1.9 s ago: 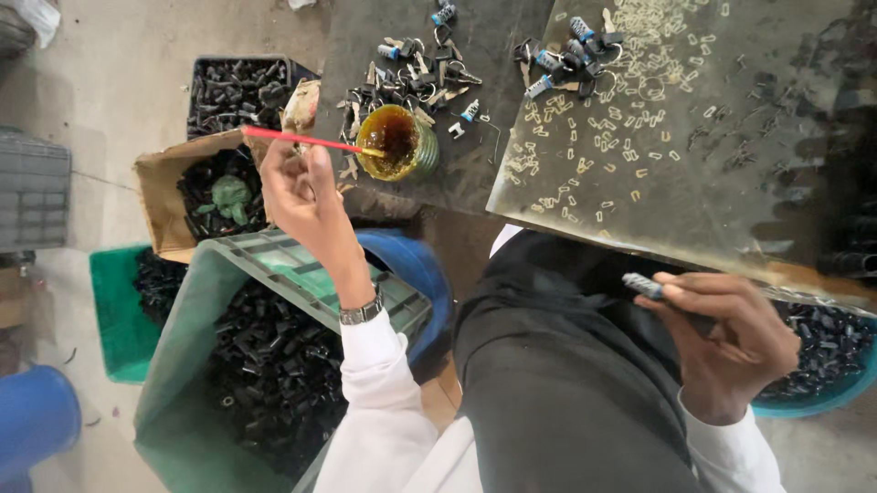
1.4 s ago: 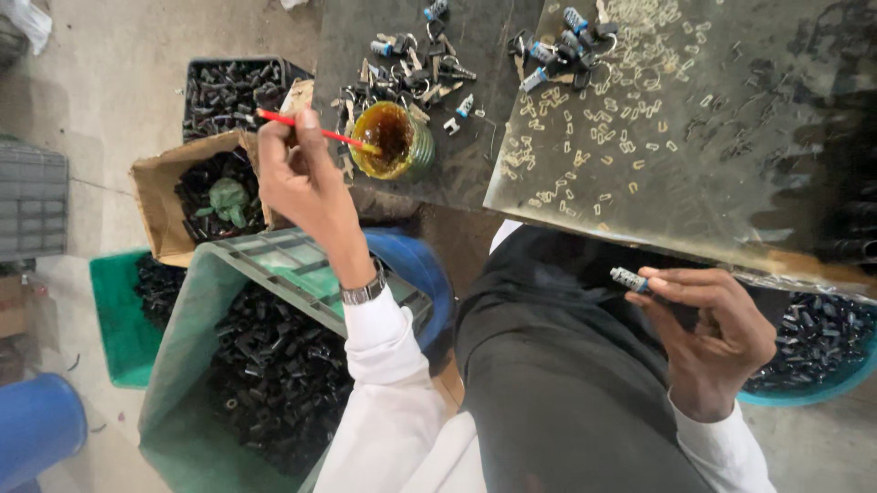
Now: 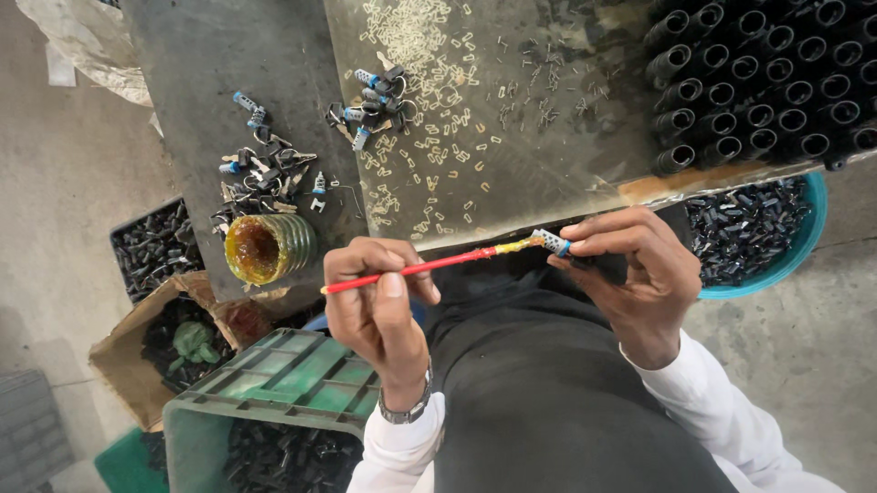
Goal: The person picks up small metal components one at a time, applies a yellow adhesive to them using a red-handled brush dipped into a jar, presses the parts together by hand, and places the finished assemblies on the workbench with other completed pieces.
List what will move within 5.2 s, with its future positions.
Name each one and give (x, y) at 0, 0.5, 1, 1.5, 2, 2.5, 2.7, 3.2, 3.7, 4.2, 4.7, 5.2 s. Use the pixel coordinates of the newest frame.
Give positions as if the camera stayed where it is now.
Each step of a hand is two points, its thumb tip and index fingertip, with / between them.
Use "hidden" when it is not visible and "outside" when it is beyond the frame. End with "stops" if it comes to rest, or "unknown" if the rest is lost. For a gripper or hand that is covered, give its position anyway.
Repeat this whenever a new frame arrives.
red-handled brush: (428, 266) (378, 277) (206, 297) (205, 304) stops
silver and blue lock cylinder with keys: (554, 242) (556, 243) (600, 234) hidden hidden hidden hidden hidden hidden hidden hidden hidden
silver and blue lock cylinder with keys: (362, 137) (362, 137) (362, 137) (362, 137) (388, 143) (558, 279) (591, 290) (581, 253) (558, 237) (526, 203) (553, 208) (550, 227)
left hand: (390, 273)/(388, 262) (322, 299)/(319, 286) (167, 324)/(147, 346) (365, 138)/(346, 133) (392, 151)/(378, 153) (516, 158)/(514, 133) (538, 156)/(531, 119) (507, 235)/(503, 221) (509, 243)/(505, 228) (452, 207)/(457, 213) (443, 218)/(446, 216) (529, 239)/(522, 227)
right hand: (553, 262)/(579, 244) (557, 259)/(583, 245) (608, 248)/(631, 246) (743, 238)/(754, 223) (528, 252)/(538, 228) (547, 278)/(546, 269) (574, 291)/(575, 278) (567, 259)/(561, 259) (529, 245)/(522, 240) (501, 201)/(510, 194) (555, 212)/(540, 194) (570, 239)/(562, 232)

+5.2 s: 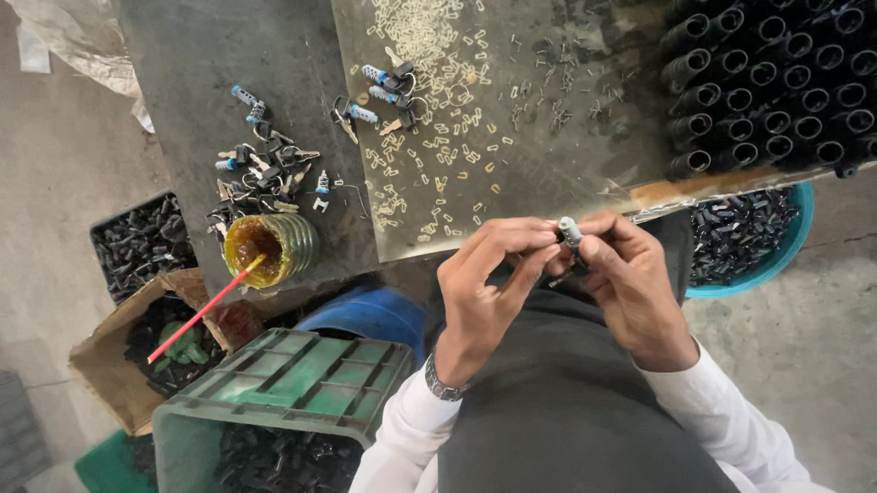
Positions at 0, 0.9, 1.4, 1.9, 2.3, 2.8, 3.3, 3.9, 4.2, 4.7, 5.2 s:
silver and blue lock cylinder with keys: (570, 233) (569, 257) (573, 256) (573, 263) (580, 260) (578, 261) (578, 259) (581, 257) (571, 260) (573, 262) (562, 258)
left hand: (552, 246)/(547, 234) (557, 264)/(549, 253) (559, 262)/(553, 255) (563, 271)/(549, 246) (463, 207)/(452, 190) (460, 164)/(455, 145) (538, 206)/(514, 162) (525, 246)/(525, 235) (547, 265)/(550, 254) (483, 206)/(481, 196) (275, 300)/(255, 298)
right hand: (587, 244)/(578, 237) (568, 269)/(591, 261) (570, 264)/(593, 265) (578, 268)/(596, 266) (588, 268)/(603, 240) (592, 270)/(598, 241) (587, 272)/(595, 242) (585, 271)/(601, 242) (576, 276)/(591, 251) (576, 272)/(592, 251) (564, 268)/(578, 246)

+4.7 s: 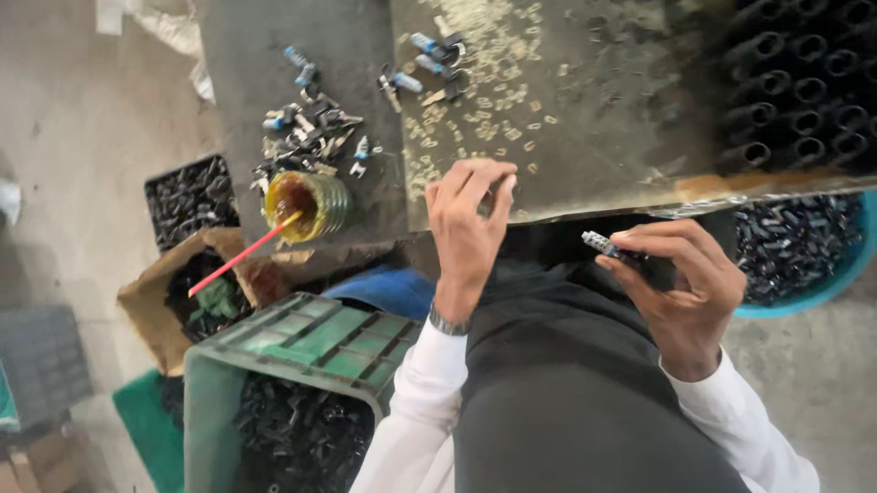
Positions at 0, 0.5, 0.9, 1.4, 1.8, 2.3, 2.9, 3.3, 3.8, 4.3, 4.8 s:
red-handled brush: (243, 256) (243, 256) (242, 243) (470, 250) (438, 252) (216, 239) stops
silver and blue lock cylinder with keys: (602, 245) (591, 242) (567, 250) (586, 248) (591, 247) (628, 245) hidden hidden hidden hidden hidden
silver and blue lock cylinder with keys: (423, 42) (423, 42) (423, 42) (423, 42) (423, 42) (423, 42) (423, 42) (423, 42) (488, 113) (567, 201) (603, 235)
left hand: (515, 181)/(514, 170) (303, 254)/(285, 250) (226, 246)/(229, 237) (436, 248)/(449, 242) (398, 251)/(415, 246) (218, 277)/(216, 279) (506, 214)/(478, 182) (523, 236)/(497, 198) (508, 233)/(503, 226) (475, 219)/(476, 233) (575, 231)/(570, 218)
right hand: (603, 257)/(623, 235) (592, 252)/(610, 230) (572, 264)/(585, 239) (584, 263)/(607, 237) (592, 264)/(616, 239) (632, 258)/(655, 239) (789, 268)/(811, 252) (538, 153)/(543, 137) (426, 80)/(433, 50) (579, 194)/(553, 204) (613, 248)/(614, 237)

